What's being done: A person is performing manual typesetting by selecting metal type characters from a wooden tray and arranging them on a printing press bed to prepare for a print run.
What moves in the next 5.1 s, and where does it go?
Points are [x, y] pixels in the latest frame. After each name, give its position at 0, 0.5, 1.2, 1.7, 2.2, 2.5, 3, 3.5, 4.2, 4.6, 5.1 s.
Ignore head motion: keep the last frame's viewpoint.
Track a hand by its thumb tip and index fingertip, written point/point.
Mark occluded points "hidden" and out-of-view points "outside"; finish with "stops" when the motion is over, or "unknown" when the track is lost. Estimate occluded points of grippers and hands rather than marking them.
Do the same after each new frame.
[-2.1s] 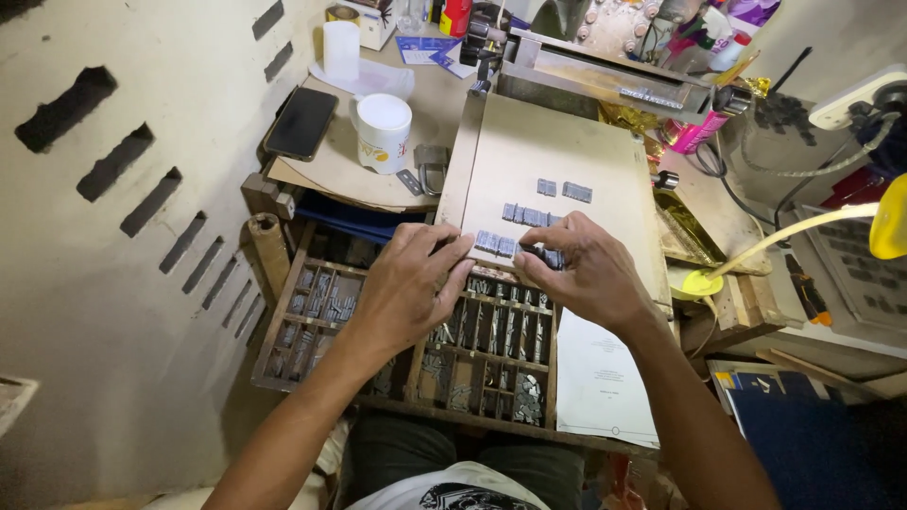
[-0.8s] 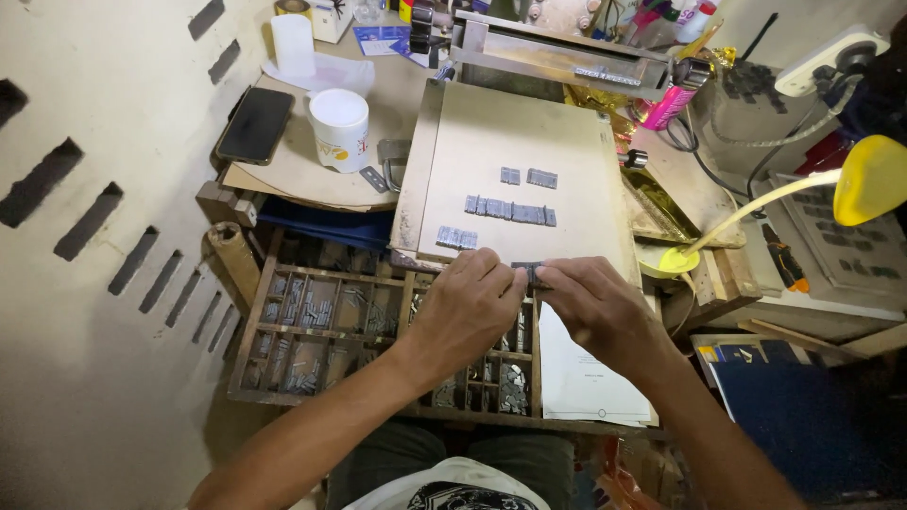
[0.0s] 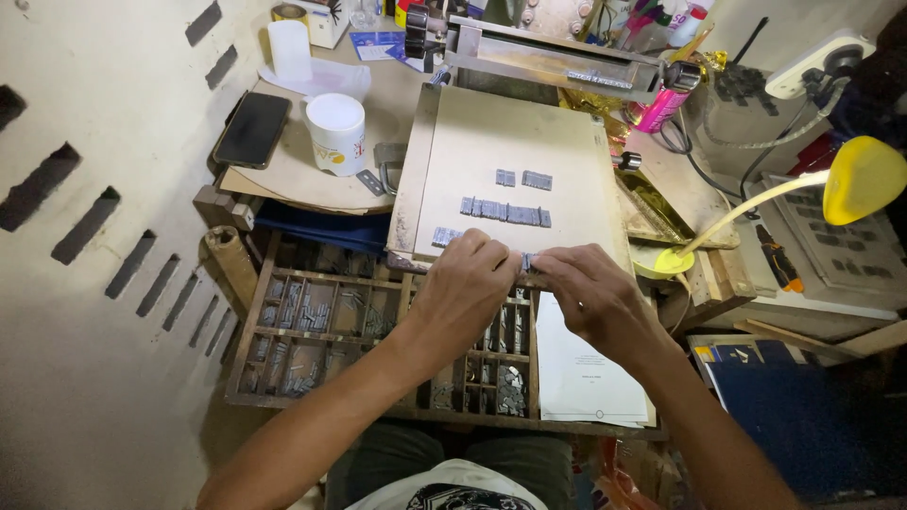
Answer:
short dark line of metal type: [524, 262] [534, 268] [534, 268] [536, 277] [531, 280] [535, 287] [548, 181] [547, 62] [543, 67] stops
left hand: [506, 274]/[503, 268] [462, 276]/[441, 228] [433, 281]/[420, 250] [506, 298]/[519, 283] [504, 291]/[518, 281] [511, 293]/[520, 285] [513, 191]/[514, 188] [525, 51]/[516, 77] [500, 84]/[501, 76] [499, 89]/[498, 81] [456, 142]/[473, 115]
right hand: [539, 276]/[529, 266] [644, 249]/[642, 228] [627, 275]/[627, 253] [544, 297]/[542, 250] [537, 295]/[536, 280] [547, 302]/[539, 296] [566, 191]/[558, 185] [557, 60]/[547, 64] [604, 66]/[595, 48] [626, 67]/[616, 44] [593, 99]/[594, 92]

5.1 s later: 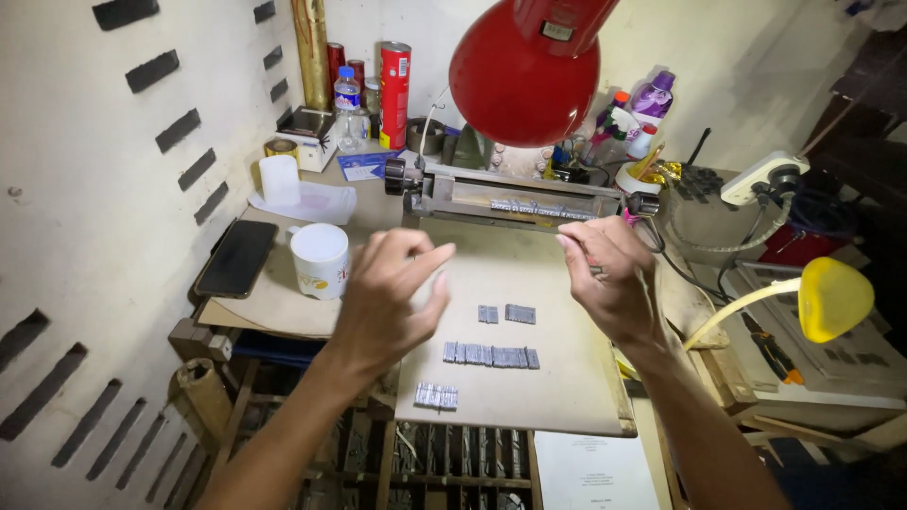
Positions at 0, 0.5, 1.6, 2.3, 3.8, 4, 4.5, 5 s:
left hand: [433, 278]/[448, 253] [294, 385]/[294, 360] outside/[427, 500] outside [228, 477]/[209, 468] [227, 470]/[209, 462] [235, 475]/[216, 474] [231, 470]/[214, 469]
right hand: [561, 234]/[561, 227] [537, 210]/[534, 210] outside outside [339, 343]/[350, 350] [323, 332]/[333, 336] [333, 358]/[341, 356] [269, 354]/[278, 349]

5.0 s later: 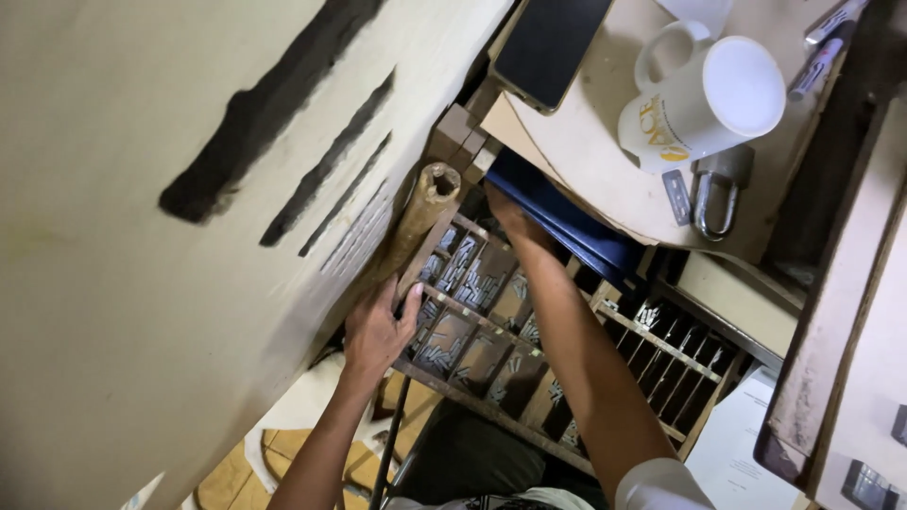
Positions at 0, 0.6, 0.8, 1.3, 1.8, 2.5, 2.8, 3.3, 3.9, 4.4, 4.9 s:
thin metal spacer: hidden hidden hidden hidden [717, 503] outside outside outside outside outside outside
left hand: [423, 289]/[402, 275] [422, 299]/[407, 294] [426, 293]/[408, 299] [421, 294]/[411, 281] outside/[715, 507] outside outside outside [529, 364]/[534, 342] [524, 365]/[525, 344] [523, 362]/[525, 340]
right hand: [485, 172]/[490, 166] [486, 208]/[503, 188] [503, 203]/[506, 188] [516, 350]/[519, 322] [724, 501]/[728, 481] outside outside outside outside outside outside

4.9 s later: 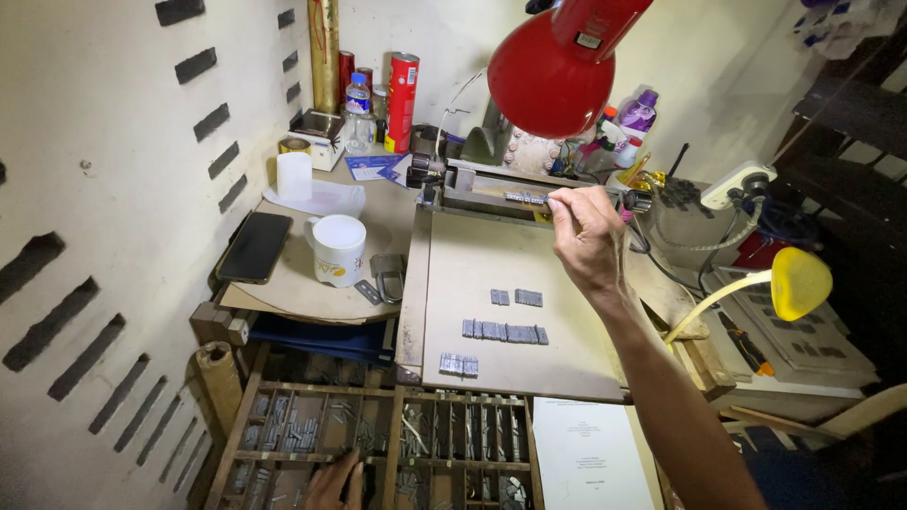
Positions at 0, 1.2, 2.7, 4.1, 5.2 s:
short shiny block of metal type: [459, 366] [459, 366] [497, 186] [489, 191] [489, 191]
left hand: [360, 466]/[359, 448] [435, 417]/[432, 377] [488, 175]/[481, 185] [473, 245]/[473, 220] [453, 271]/[455, 227]
right hand: [556, 202]/[551, 198] [516, 387]/[508, 374] [513, 187]/[497, 187] [670, 199]/[661, 188] [655, 202]/[647, 190]

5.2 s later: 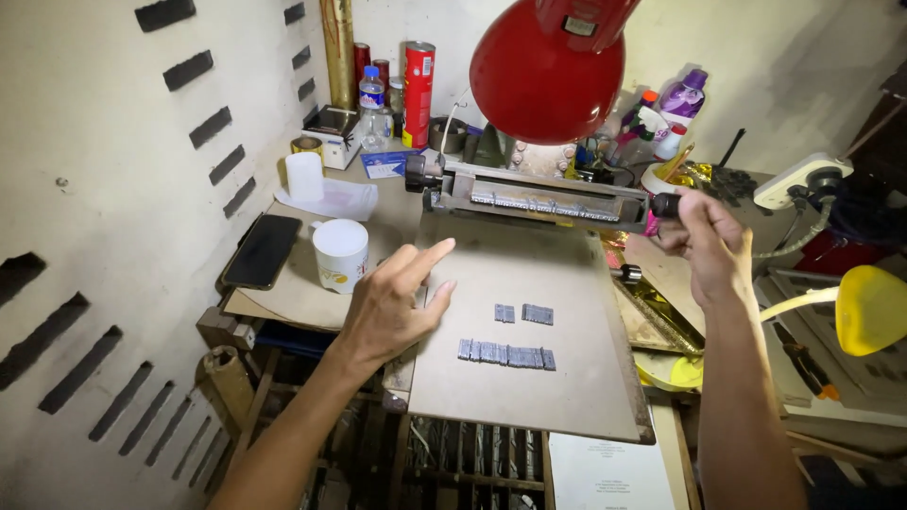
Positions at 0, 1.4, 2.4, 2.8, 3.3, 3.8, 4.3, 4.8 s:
long row of metal type: [506, 356] [502, 354] [506, 387] stops
small rectangular block of metal type: [537, 315] [537, 315] [537, 315] [537, 315] [533, 309] [528, 314] [531, 313] [579, 356]
left hand: [446, 288]/[448, 240] [456, 375]/[473, 324] [466, 403]/[465, 395] [481, 342]/[489, 307] [491, 332]/[495, 304] [489, 331]/[495, 296] [511, 326]/[516, 315] [508, 346]/[516, 344]
right hand: [688, 208]/[679, 193] [545, 385]/[539, 335] [546, 414]/[535, 366] [553, 339]/[552, 312] [516, 317]/[519, 303] [516, 326]/[514, 310] [514, 327]/[508, 311] [567, 370]/[554, 350]

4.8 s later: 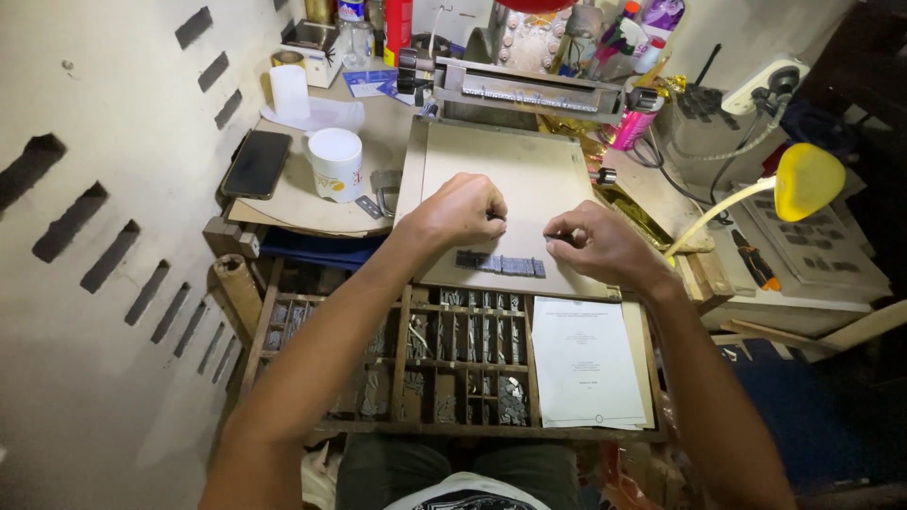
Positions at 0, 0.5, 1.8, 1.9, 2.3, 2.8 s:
small rectangular block of metal type: [563, 235] [566, 243] [509, 224] [508, 224] [506, 229] [508, 235]
left hand: [501, 231]/[508, 231] [497, 238]/[504, 240] [483, 240]/[493, 236] [482, 239]/[492, 236] [482, 243]/[488, 221] [418, 299]/[421, 304]
right hand: [553, 245]/[541, 231] [559, 252]/[545, 238] [503, 234]/[491, 219] [503, 234]/[491, 220] [511, 236]/[503, 210] [567, 316]/[562, 311]

